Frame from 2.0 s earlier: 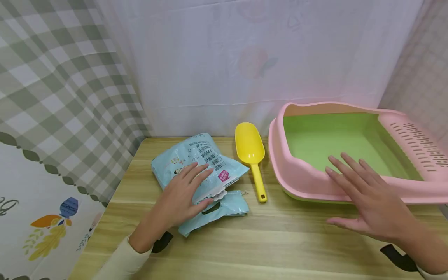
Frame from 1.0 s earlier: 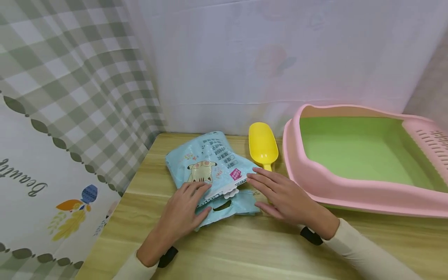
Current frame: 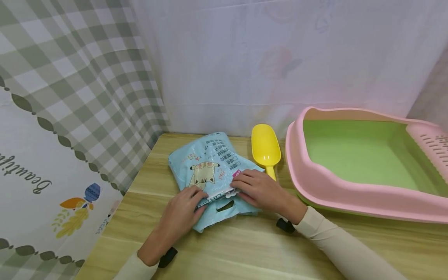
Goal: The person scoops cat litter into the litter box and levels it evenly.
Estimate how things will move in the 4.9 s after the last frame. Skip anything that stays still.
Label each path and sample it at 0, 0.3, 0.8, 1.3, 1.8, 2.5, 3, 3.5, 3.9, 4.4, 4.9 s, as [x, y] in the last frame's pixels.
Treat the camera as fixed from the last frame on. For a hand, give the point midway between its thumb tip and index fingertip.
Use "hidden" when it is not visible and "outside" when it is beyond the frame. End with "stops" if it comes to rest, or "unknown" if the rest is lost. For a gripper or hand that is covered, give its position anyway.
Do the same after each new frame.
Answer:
metal bag clip: [230, 194] [229, 192] [229, 191] [229, 191] [230, 191] [231, 191] [233, 192] [235, 192] [237, 192] [241, 193] [244, 194]
right hand: [231, 192] [229, 191] [228, 192] [227, 191] [228, 192] [231, 191] [233, 192] [236, 193] [239, 194] [243, 196] [246, 197]

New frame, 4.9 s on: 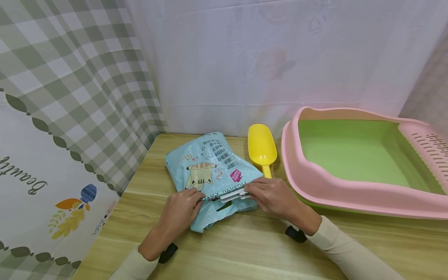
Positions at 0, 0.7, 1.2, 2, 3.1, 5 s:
metal bag clip: [241, 193] [243, 194] [244, 194] [252, 196] [267, 195] [282, 210]
right hand: [243, 196] [246, 198] [247, 198] [256, 200] [272, 200] [284, 209]

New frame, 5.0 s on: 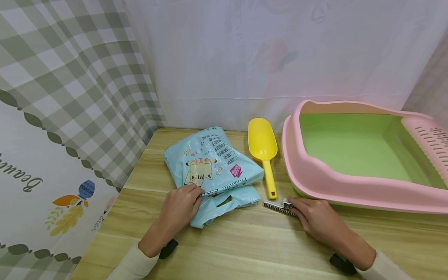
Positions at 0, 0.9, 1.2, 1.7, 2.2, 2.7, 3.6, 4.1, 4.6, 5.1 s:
right hand: [285, 205] [288, 205] [288, 204] [289, 205] [278, 203] [262, 181] [256, 173] [257, 177] [254, 174] [253, 172]

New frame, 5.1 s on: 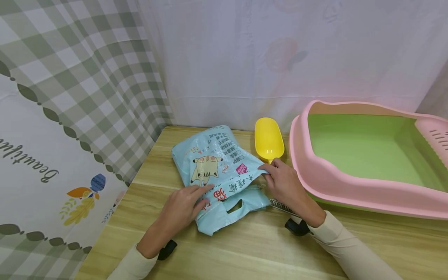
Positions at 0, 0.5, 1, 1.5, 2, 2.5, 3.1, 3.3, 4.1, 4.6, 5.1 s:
left hand: [207, 196] [197, 200] [199, 208] [193, 206] [188, 203] [193, 200] [194, 201] [195, 201] [199, 196] [225, 199] [222, 196]
right hand: [259, 172] [258, 171] [258, 170] [257, 171] [257, 171] [256, 174] [251, 178] stops

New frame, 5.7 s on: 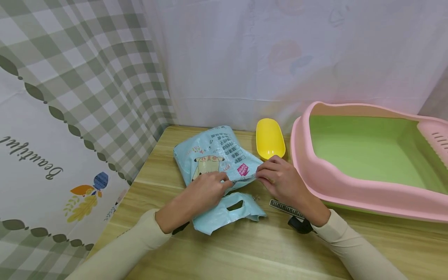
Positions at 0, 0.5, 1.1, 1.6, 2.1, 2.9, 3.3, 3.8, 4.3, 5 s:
right hand: [254, 178] [254, 178] [255, 173] [255, 171] [256, 170] [256, 170] [255, 174] [257, 179] [272, 183] [276, 187]

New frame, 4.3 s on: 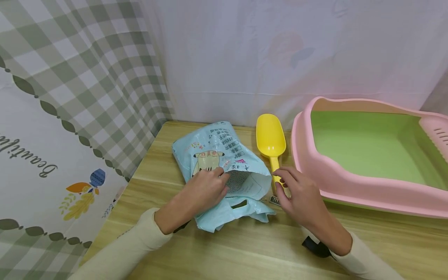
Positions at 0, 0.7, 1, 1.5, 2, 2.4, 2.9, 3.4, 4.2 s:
yellow plastic scoop: [272, 145] [272, 145] [272, 146] [270, 146] [267, 146] [264, 146] stops
right hand: [273, 181] [276, 184] [275, 180] [276, 178] [276, 177] [271, 178] [269, 174] stops

